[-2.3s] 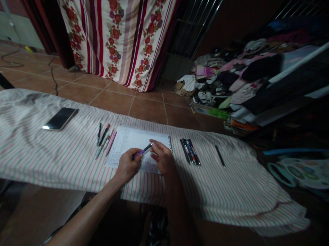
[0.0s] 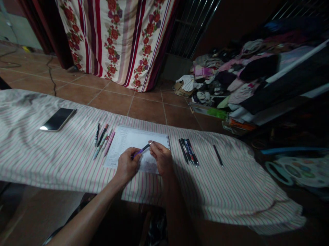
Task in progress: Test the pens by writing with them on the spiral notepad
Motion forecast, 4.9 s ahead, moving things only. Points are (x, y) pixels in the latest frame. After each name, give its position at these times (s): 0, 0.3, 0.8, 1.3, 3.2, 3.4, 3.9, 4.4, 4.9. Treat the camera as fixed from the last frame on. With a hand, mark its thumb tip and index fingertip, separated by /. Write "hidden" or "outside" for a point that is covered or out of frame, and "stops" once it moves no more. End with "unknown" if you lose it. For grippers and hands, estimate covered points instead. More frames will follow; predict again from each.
purple pen: (142, 150) (142, 150) (143, 151) (141, 150) (132, 144) (132, 144) (129, 145) stops
right hand: (151, 143)/(150, 142) (151, 143)/(149, 143) (151, 144)/(149, 143) (145, 150)/(140, 143) (121, 143)/(123, 142) (120, 143)/(121, 143) (118, 144)/(118, 145) stops

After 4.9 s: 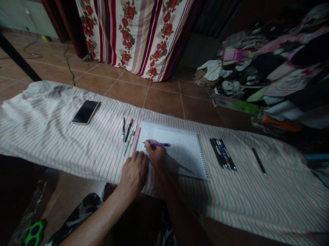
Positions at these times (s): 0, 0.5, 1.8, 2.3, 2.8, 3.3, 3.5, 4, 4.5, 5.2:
purple pen: (157, 144) (157, 144) (159, 144) (159, 143) (158, 143) (158, 143) (158, 144) (164, 144) (174, 145) (205, 145)
left hand: (144, 164)/(147, 160) (144, 164)/(148, 159) (145, 165)/(148, 159) (145, 164)/(148, 160) (145, 165)/(148, 160) (145, 165)/(148, 160) (145, 165)/(148, 160) (145, 164)/(148, 160) (146, 164)/(149, 162) (163, 165)/(161, 161)
right hand: (147, 142)/(145, 143) (147, 143)/(145, 143) (148, 142)/(146, 143) (149, 142)/(147, 143) (148, 142)/(147, 143) (148, 142)/(147, 143) (148, 142)/(147, 144) (152, 141)/(151, 141) (162, 144)/(162, 142) (197, 146)/(191, 143)

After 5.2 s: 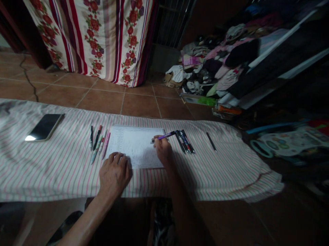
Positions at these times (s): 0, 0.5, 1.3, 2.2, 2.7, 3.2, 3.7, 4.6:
purple pen: (163, 137) (188, 135) (183, 139) (183, 139) (182, 139) stops
left hand: (127, 162)/(127, 159) (135, 163)/(134, 162) (139, 162)/(138, 163) stops
right hand: (157, 139)/(154, 137) (184, 143)/(188, 138) (184, 146)/(185, 143) (187, 145)/(186, 142) (183, 145)/(184, 138) (185, 146)/(183, 139) stops

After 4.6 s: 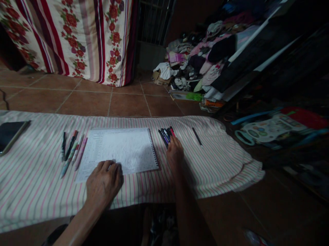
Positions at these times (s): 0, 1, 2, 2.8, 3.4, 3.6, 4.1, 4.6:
black and white patterned pen: (63, 146) (63, 146) (63, 146) (63, 144) (63, 145) (60, 147) (61, 141) (77, 146)
left hand: (121, 169)/(119, 168) (117, 167)/(117, 170) (59, 158)/(65, 152) (62, 153)/(66, 152) (59, 153)/(63, 154) (55, 155)/(58, 154) (60, 149)/(63, 145) (93, 147)/(90, 146)
right hand: (171, 144)/(170, 136) (164, 141)/(170, 135) (125, 145)/(125, 142) (125, 145)/(124, 143) (124, 145)/(124, 143) (123, 145)/(124, 143) (121, 145)/(121, 143) (106, 150)/(108, 146)

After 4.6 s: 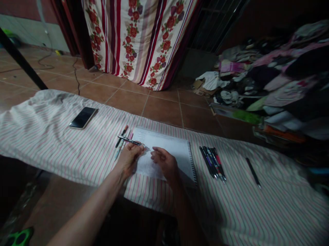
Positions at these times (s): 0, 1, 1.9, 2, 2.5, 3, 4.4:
black and white patterned pen: (130, 141) (158, 153) (154, 155) stops
small silver pen tip cone: (143, 146) (172, 152) (164, 152) stops
left hand: (145, 147)/(141, 145) (157, 150)/(160, 151) (153, 159)/(156, 153) (151, 161)/(155, 153) (151, 162)/(154, 158) stops
right hand: (153, 153)/(153, 149) (174, 152)/(173, 150) (168, 152)/(167, 152) (167, 151)/(167, 152) (166, 151)/(165, 152) (168, 151)/(165, 150) (166, 151)/(164, 152)

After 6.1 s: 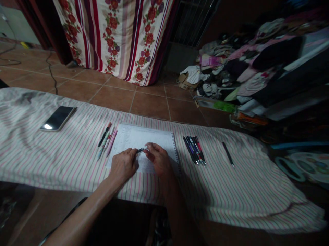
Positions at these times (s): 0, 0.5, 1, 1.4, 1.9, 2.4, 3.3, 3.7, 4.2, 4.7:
small silver pen tip cone: (146, 146) (146, 146) (146, 147) (147, 147) (149, 147) (154, 147) (161, 148) (163, 149) (163, 149) hidden
right hand: (148, 145)/(148, 145) (149, 144)/(149, 146) (150, 144)/(149, 142) (151, 143)/(149, 142) (152, 143)/(151, 142) (156, 144)/(158, 143) (161, 147)/(162, 145) (162, 149)/(160, 144) (160, 149)/(160, 143) (152, 151)/(148, 148)

